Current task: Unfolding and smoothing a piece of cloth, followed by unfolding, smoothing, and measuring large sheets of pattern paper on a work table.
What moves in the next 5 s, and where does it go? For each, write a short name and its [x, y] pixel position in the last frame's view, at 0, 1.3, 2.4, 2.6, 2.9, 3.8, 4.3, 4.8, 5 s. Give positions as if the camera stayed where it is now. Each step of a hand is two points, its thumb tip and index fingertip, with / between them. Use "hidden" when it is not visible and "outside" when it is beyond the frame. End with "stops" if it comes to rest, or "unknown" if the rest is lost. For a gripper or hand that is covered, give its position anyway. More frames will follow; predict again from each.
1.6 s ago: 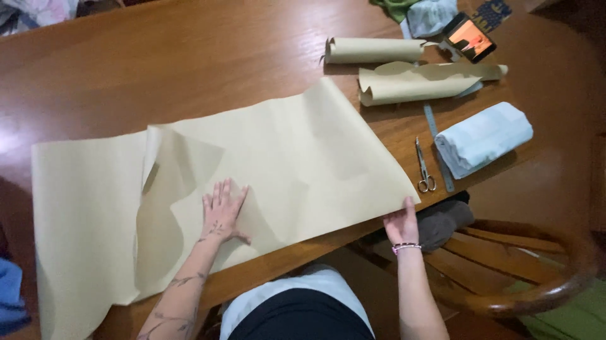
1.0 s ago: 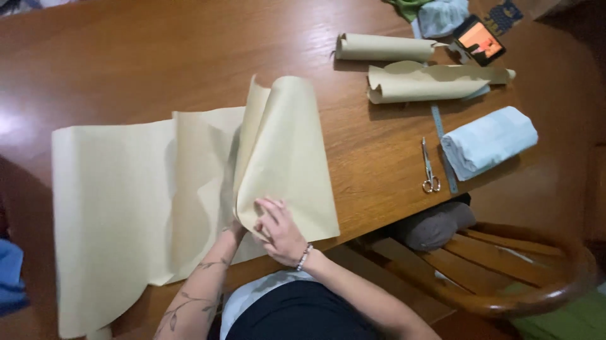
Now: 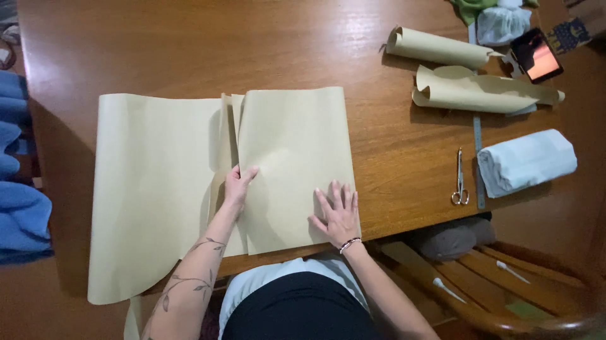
left hand: [258, 168]/[252, 168] [228, 145]/[216, 135] [244, 179]/[223, 131] [236, 184]/[222, 133] [239, 175]/[234, 163] [248, 203]/[245, 181] stops
right hand: [311, 215]/[317, 190] [311, 220]/[315, 196] [316, 226]/[323, 201] [313, 227]/[320, 200] [313, 228]/[320, 201] [339, 247]/[340, 227] [345, 239]/[359, 219] [353, 248]/[356, 223] [303, 232]/[310, 211]

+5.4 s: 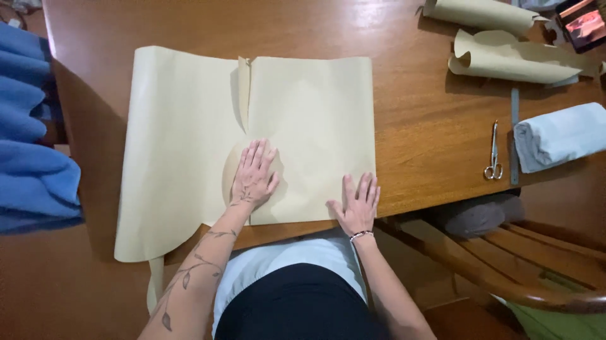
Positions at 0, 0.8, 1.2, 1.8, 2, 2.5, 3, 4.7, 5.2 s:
large beige pattern paper sheet: [249, 144] [247, 140] [248, 141] [244, 137] [244, 135] [243, 126] [234, 119] [240, 119] [240, 119]
long metal ruler: [515, 93] [515, 93] [515, 93] [515, 93] [515, 93] [515, 93] [515, 93] [473, 172] [410, 157]
loosely rolled beige paper with jagged edge: [519, 59] [519, 59] [519, 59] [519, 59] [519, 59] [519, 59] [519, 59] [524, 74] [513, 76]
left hand: [277, 174]/[275, 150] [278, 212]/[285, 182] [275, 214]/[282, 187] [276, 207]/[281, 180] [276, 206]/[281, 178] [284, 192]/[279, 166] [289, 181]/[294, 137] [287, 178]/[298, 133] [290, 178]/[299, 134]
right hand: [329, 200]/[346, 176] [324, 203]/[343, 176] [324, 203]/[343, 176] [322, 194]/[340, 163] [323, 194]/[340, 162] [323, 182]/[341, 150] [332, 170]/[343, 143] [450, 219]/[439, 223] unknown

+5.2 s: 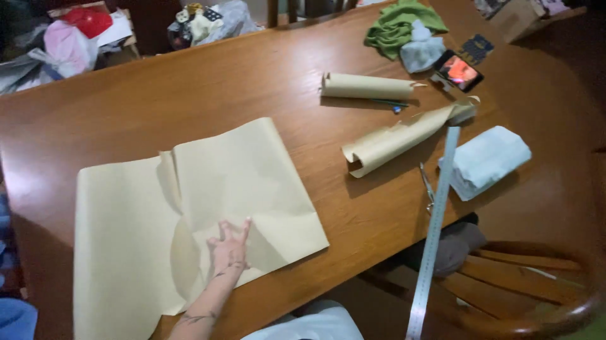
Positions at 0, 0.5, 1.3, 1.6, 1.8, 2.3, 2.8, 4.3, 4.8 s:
long metal ruler: [354, 217] [297, 218] [281, 216] [280, 216] [278, 215] [278, 214] [279, 215] [323, 237] [317, 240]
left hand: [247, 266]/[247, 221] [251, 269]/[253, 211] [250, 270]/[255, 207] [248, 270]/[256, 209] [251, 271]/[255, 208] [252, 271]/[253, 207] [247, 267]/[241, 220] [223, 281]/[238, 224] [221, 281]/[235, 227]

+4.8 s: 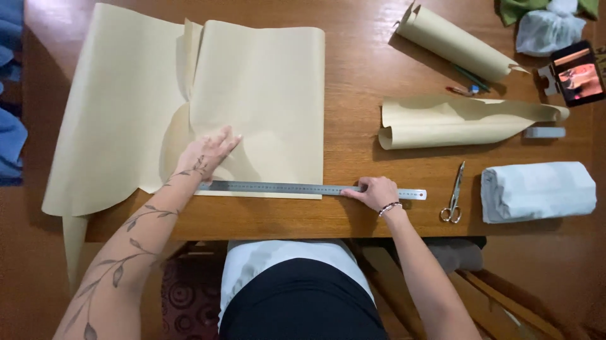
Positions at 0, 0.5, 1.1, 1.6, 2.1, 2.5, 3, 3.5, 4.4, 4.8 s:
long metal ruler: [311, 190] [313, 190] [348, 158] [333, 136] [304, 142] [353, 134] [348, 143] [342, 151] stops
left hand: [202, 185]/[235, 140] [206, 184]/[238, 140] [210, 157]/[233, 135] [204, 168]/[222, 143] [205, 169]/[225, 139] [212, 168]/[216, 146] [216, 168]/[220, 147] [218, 169]/[222, 146] [247, 184]/[256, 165] [203, 194]/[220, 165]
right hand: [343, 194]/[362, 193] [345, 195]/[361, 194] [396, 220]/[400, 233] [362, 212]/[362, 222] [313, 215]/[307, 220] [339, 210]/[336, 214] [328, 208]/[344, 201] [251, 173]/[271, 152] [265, 177]/[289, 155] [263, 177]/[287, 155]

